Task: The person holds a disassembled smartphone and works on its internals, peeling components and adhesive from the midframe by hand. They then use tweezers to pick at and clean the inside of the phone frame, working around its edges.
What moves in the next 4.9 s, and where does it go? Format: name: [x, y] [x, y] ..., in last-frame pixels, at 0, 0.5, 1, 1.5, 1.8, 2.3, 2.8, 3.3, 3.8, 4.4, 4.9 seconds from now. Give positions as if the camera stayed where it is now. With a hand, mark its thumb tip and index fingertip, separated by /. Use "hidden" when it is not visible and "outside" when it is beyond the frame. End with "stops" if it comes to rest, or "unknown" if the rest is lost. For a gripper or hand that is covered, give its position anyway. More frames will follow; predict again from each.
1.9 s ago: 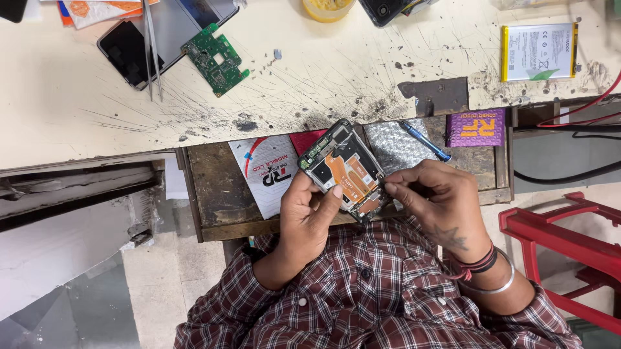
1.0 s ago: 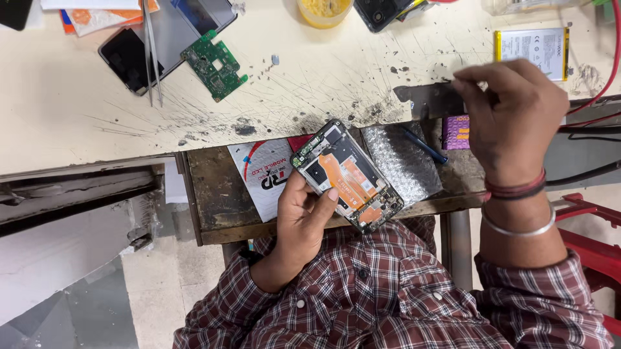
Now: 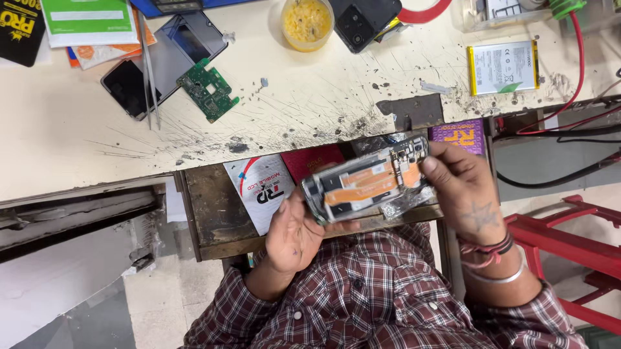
smartphone midframe: [367, 180] [380, 194] [373, 190] [371, 187] [370, 189] [370, 191] [371, 191] [372, 193] [361, 184] [367, 189] [369, 190]
left hand: [282, 200]/[324, 171] [369, 243]/[382, 198] [352, 211]/[370, 185] [354, 212]/[369, 195] [357, 215]/[371, 198] [360, 215]/[374, 193] [362, 217]/[374, 185] [360, 213]/[374, 190] [342, 204]/[362, 181] [353, 207]/[369, 184] [360, 213]/[370, 181]
right hand: [429, 164]/[419, 152] [412, 156]/[401, 143] [380, 196]/[382, 185] [366, 190]/[372, 177] [369, 185]/[376, 178] [370, 188]/[379, 178] [377, 186]/[379, 177] [376, 189]/[381, 177] [379, 194]/[384, 187] [368, 189]/[373, 175] [373, 187]/[376, 174]

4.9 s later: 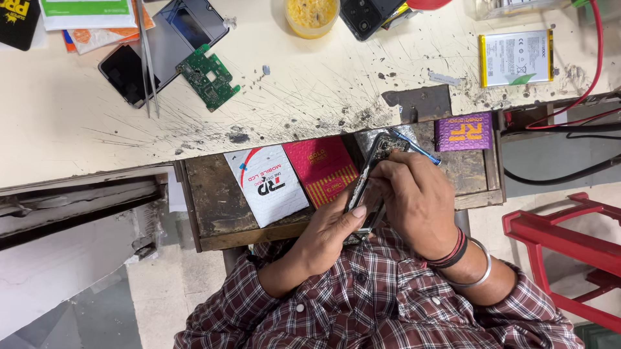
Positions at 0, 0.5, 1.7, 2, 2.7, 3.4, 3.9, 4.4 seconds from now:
left hand: [362, 207]/[373, 175] [364, 207]/[375, 179] [358, 204]/[372, 176] [362, 205]/[378, 187] [364, 209]/[378, 188] [357, 202]/[375, 178] [357, 204]/[367, 175] [361, 205]/[374, 177]

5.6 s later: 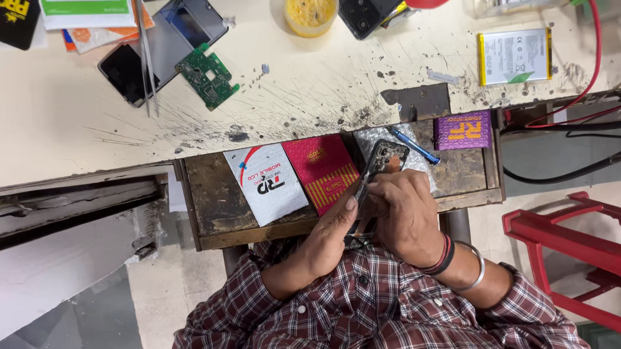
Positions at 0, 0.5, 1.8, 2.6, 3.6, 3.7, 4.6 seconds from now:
smartphone midframe: [376, 184] [371, 182] [368, 176] [369, 173] [369, 171] [374, 173] [365, 177]
curled translucent adhesive strip: hidden hidden [363, 209] [360, 213] [361, 212] [364, 215] [452, 180]
left hand: [349, 201]/[368, 178] [343, 195]/[363, 207] [337, 187]/[373, 169] [336, 188]/[365, 164] [338, 186]/[356, 159] [338, 190]/[359, 166] [323, 183]/[373, 167]
right hand: [376, 191]/[378, 181] [361, 224]/[363, 213] [389, 223]/[380, 224] [369, 221]/[371, 203] [385, 219]/[379, 215] [392, 221]/[384, 217] [465, 171]/[465, 168]

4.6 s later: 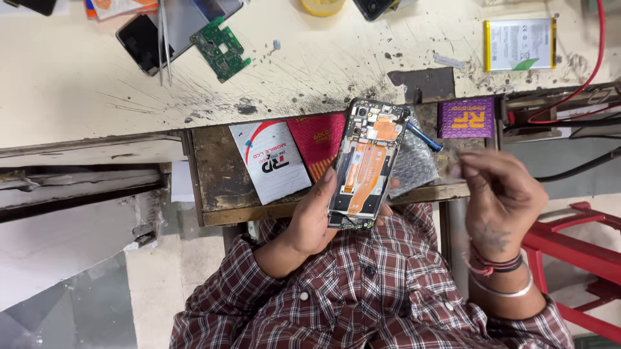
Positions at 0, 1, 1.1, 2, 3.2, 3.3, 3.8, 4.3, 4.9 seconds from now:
left hand: [327, 169]/[376, 157] [347, 182]/[359, 149] [349, 184]/[361, 149] [363, 189]/[369, 144] [363, 187]/[371, 142] [365, 187]/[372, 140] [360, 185]/[363, 138] [345, 180]/[364, 149] [355, 196]/[366, 150]
right hand: [467, 163]/[467, 161] [375, 160]/[385, 151] [377, 157]/[387, 149] [381, 163]/[389, 150] [385, 158]/[393, 148] [385, 158]/[392, 148] [383, 153]/[390, 147] [386, 157]/[396, 146] [382, 161]/[391, 151]

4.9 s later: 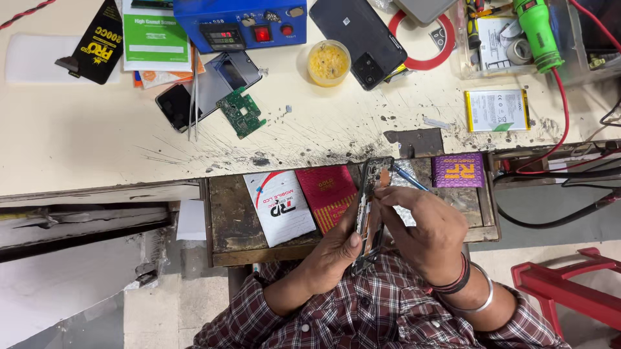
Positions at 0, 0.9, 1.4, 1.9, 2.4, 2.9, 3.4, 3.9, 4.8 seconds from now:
smartphone midframe: [370, 213] [367, 216] [370, 213] [368, 214] [366, 217] [365, 217] [342, 198] [346, 196] [339, 197]
left hand: [357, 239]/[367, 194] [356, 241]/[361, 191] [363, 241]/[370, 188] [361, 241]/[368, 191] [359, 246]/[364, 194] [354, 245]/[358, 193] [333, 227]/[327, 180] [326, 220]/[351, 183] [351, 239]/[342, 191]
right hand: [381, 206]/[390, 197] [382, 200]/[388, 192] [382, 200]/[388, 190] [381, 201]/[387, 190] [380, 206]/[387, 195] [372, 207]/[381, 199] [370, 272]/[374, 260] [362, 263]/[362, 230] [354, 256]/[356, 227]

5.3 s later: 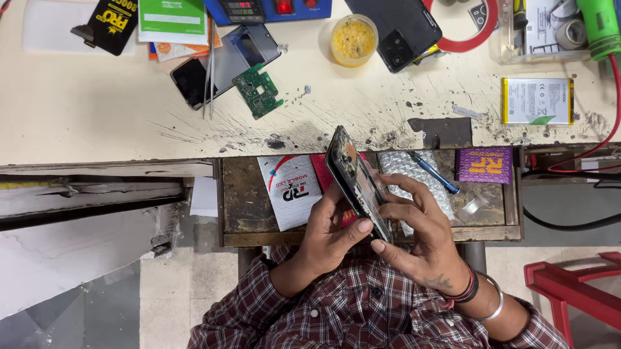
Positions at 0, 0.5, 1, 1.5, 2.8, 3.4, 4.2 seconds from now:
smartphone midframe: [360, 184] [386, 175] [403, 165] [435, 154] [456, 157] [452, 158] [429, 154]
phone display panel with orange flex cable: hidden [343, 178] [348, 182] [339, 173] [300, 104] [271, 90] [239, 52]
left hand: [369, 222]/[363, 173] [347, 212]/[361, 196] [354, 202]/[361, 202] [334, 190]/[346, 175] [316, 146]/[299, 97] [288, 131]/[266, 85] [249, 66]/[242, 36]
right hand: [374, 244]/[378, 213] [406, 234]/[402, 190] [449, 210]/[427, 180] [481, 186]/[455, 158] [499, 186]/[470, 157] [492, 189]/[467, 159] [472, 181]/[452, 159]

